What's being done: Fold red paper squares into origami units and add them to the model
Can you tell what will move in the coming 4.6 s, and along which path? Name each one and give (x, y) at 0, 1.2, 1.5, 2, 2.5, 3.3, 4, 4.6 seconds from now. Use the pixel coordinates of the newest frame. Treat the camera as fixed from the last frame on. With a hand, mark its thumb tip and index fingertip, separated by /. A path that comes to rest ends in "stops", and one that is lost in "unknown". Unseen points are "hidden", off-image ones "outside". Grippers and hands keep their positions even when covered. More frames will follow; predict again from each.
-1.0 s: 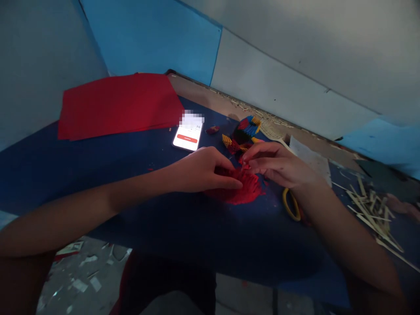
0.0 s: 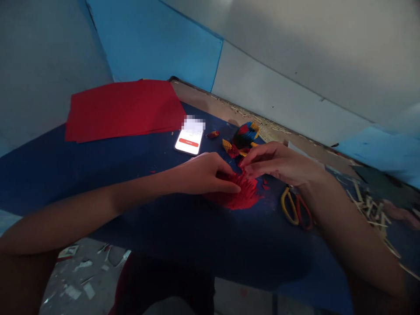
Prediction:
small red origami unit: (243, 173) (238, 173) (239, 176) (238, 176) (258, 154) (233, 166) (245, 166) (244, 166)
left hand: (242, 190)/(225, 192) (240, 185)/(225, 187) (240, 188)/(227, 189) (238, 189)/(225, 189) (240, 188)/(226, 187) (239, 179)/(227, 180) (240, 183)/(232, 182) (240, 183)/(229, 183)
right hand: (246, 171)/(244, 164) (242, 174)/(239, 170) (242, 178)/(239, 176) (240, 178)/(239, 177) (256, 155)/(256, 153) (238, 164)/(238, 161) (246, 163)/(246, 161) (244, 166)/(247, 163)

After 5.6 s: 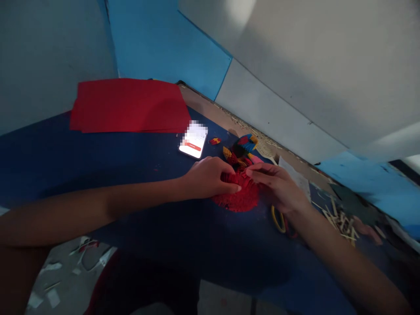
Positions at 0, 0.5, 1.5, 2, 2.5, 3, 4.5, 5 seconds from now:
small red origami unit: (245, 173) (241, 173) (237, 186) hidden hidden hidden hidden hidden
small red origami unit: hidden hidden hidden hidden (262, 187) (262, 183) (245, 179) (243, 179)
left hand: (242, 188)/(229, 188) (240, 189)/(223, 189) (239, 200)/(231, 195) (235, 207)/(228, 199) (237, 205)/(223, 198) (240, 202)/(220, 197) (240, 202)/(231, 198) (239, 202)/(229, 197)
right hand: (246, 173)/(247, 170) (242, 173)/(243, 172) (242, 187)/(240, 188) (257, 182)/(250, 173) (261, 189)/(260, 189) (262, 182)/(258, 180) (245, 178)/(244, 178) (244, 177)/(243, 177)

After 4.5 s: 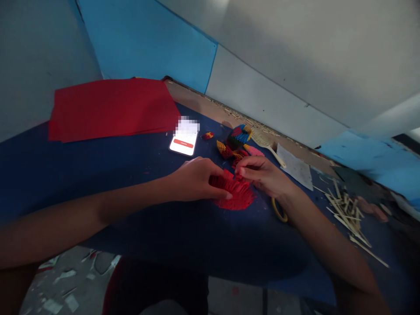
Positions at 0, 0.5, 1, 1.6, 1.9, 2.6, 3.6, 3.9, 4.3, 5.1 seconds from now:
red modular origami model: (232, 192) (230, 192) (231, 192) (229, 195) (229, 194) (228, 193) stops
left hand: (233, 197)/(225, 194) (232, 197)/(223, 192) (231, 197)/(221, 193) (229, 198)/(218, 195) (230, 198)/(218, 194) stops
right hand: (237, 172)/(237, 171) (236, 170)/(236, 171) (235, 170)/(235, 172) (230, 174)/(232, 176) (233, 179)/(234, 176) (235, 170)/(236, 171) (232, 167)/(233, 170) (232, 167)/(234, 171) (230, 168)/(232, 173) (228, 173)/(231, 178)

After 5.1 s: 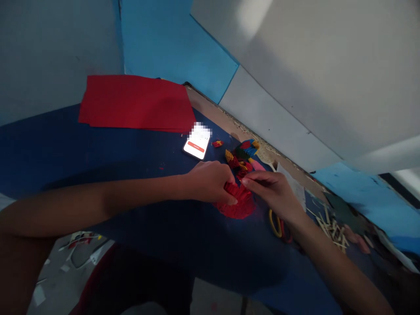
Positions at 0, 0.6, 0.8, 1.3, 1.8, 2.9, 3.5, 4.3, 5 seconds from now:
small red origami unit: (241, 183) (242, 187) (240, 187) (238, 190) (240, 189) (245, 178) (254, 173) (246, 176) (241, 183)
left hand: (238, 202)/(226, 198) (238, 203)/(229, 198) (238, 204)/(232, 198) (239, 201)/(231, 199) (243, 202)/(231, 199) (246, 196)/(234, 191) (245, 192)/(239, 182) (242, 191)/(234, 190) (241, 194)/(230, 193)
right hand: (241, 181)/(241, 187) (242, 188)/(241, 183) (240, 188)/(239, 186) (238, 190)/(238, 189) (240, 189)/(240, 190) (249, 173)/(246, 177) (259, 170)/(256, 173) (248, 174)/(247, 174) (242, 182)/(243, 183)

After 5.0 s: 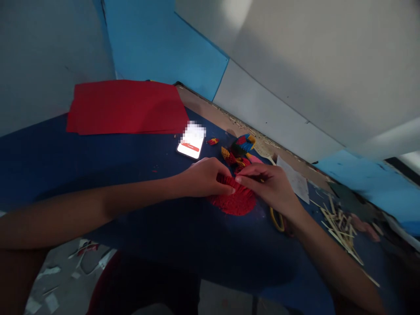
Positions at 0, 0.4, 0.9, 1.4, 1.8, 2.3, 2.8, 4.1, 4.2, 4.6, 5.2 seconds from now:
small red origami unit: hidden hidden hidden hidden (264, 197) (258, 194) (257, 186) (241, 180) (241, 182) stops
left hand: (236, 190)/(225, 190) (236, 192)/(229, 191) (236, 203)/(228, 193) (234, 203)/(229, 195) (233, 204)/(220, 194) (234, 203)/(220, 195) (238, 198)/(220, 193) (240, 197)/(228, 196) (239, 199)/(227, 197) stops
right hand: (235, 179)/(237, 179) (236, 180)/(238, 185) (238, 183)/(238, 184) (237, 189)/(234, 184) (264, 174)/(258, 167) (259, 195)/(258, 195) (258, 186)/(256, 183) (242, 181)/(239, 175) (241, 183)/(239, 178) (242, 184)/(238, 181) (245, 185)/(240, 184)

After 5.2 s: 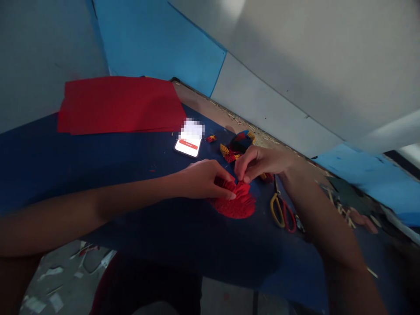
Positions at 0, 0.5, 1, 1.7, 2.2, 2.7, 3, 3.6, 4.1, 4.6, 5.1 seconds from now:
red modular origami model: (234, 199) (234, 200) (233, 199) (231, 199) (231, 198) (231, 199) (230, 200) (232, 198) (233, 197) (230, 194) (234, 190)
small red origami unit: (241, 182) (240, 180) (239, 180) (236, 181) (237, 180) (234, 183) (233, 184) (231, 183) (252, 163) (238, 174) (245, 169)
left hand: (237, 198)/(226, 195) (237, 198)/(224, 196) (236, 195)/(224, 194) (234, 196)/(223, 194) (235, 195)/(225, 194) (234, 194)/(227, 194) (234, 194)/(229, 192) (235, 192)/(230, 191) (238, 198)/(233, 188) (242, 195)/(230, 184) (237, 190)/(234, 179)
right hand: (245, 183)/(240, 181) (242, 183)/(237, 181) (241, 181)/(239, 177) (238, 181)/(235, 179) (240, 181)/(236, 179) (237, 184)/(234, 184) (234, 185)/(232, 183) (236, 185)/(234, 183) (250, 164)/(251, 162) (242, 173)/(242, 176) (246, 170)/(243, 171)

